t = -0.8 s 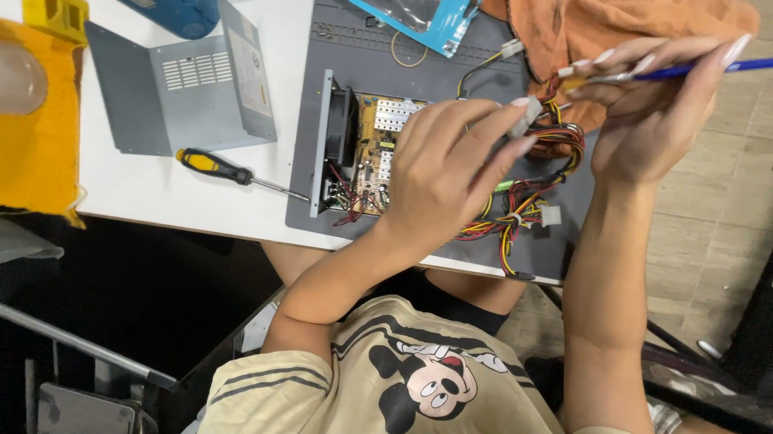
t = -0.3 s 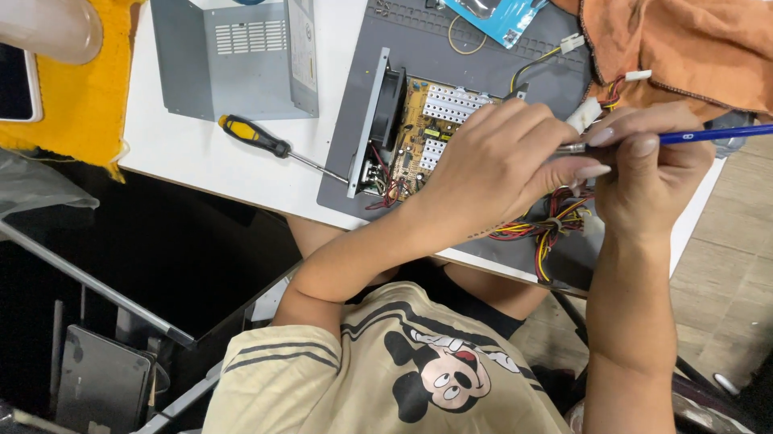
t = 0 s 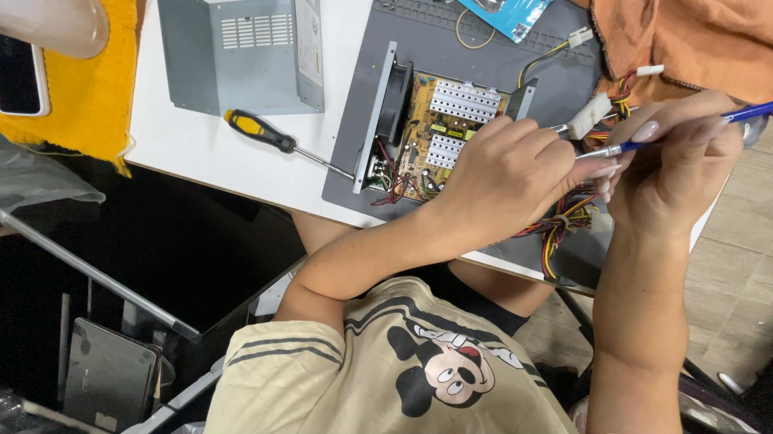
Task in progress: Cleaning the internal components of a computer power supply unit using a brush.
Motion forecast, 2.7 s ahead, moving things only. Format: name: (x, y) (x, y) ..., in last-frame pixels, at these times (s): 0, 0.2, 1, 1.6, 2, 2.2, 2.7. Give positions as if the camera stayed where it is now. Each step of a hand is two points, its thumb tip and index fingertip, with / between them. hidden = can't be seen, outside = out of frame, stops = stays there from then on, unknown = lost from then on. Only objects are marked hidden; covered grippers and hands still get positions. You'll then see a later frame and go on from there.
blue-handled paintbrush: (676, 133) (670, 147) (748, 245) (493, 326) (494, 324) (510, 333) (572, 345)
open power supply unit with cables: (441, 133) (441, 133) (441, 133) (441, 133) (445, 153) (442, 149) (457, 146)
left hand: (606, 169)/(545, 177) (591, 182)/(541, 191) (425, 198)/(449, 208) (395, 198)/(389, 175) (403, 189)/(388, 186) (402, 189)/(376, 190) (405, 189)/(384, 194)
right hand: (700, 129)/(649, 135) (704, 147)/(646, 151) (744, 278)/(693, 277) (476, 296)/(483, 305) (477, 282)/(482, 292) (493, 308)/(502, 314) (519, 292)/(521, 313)

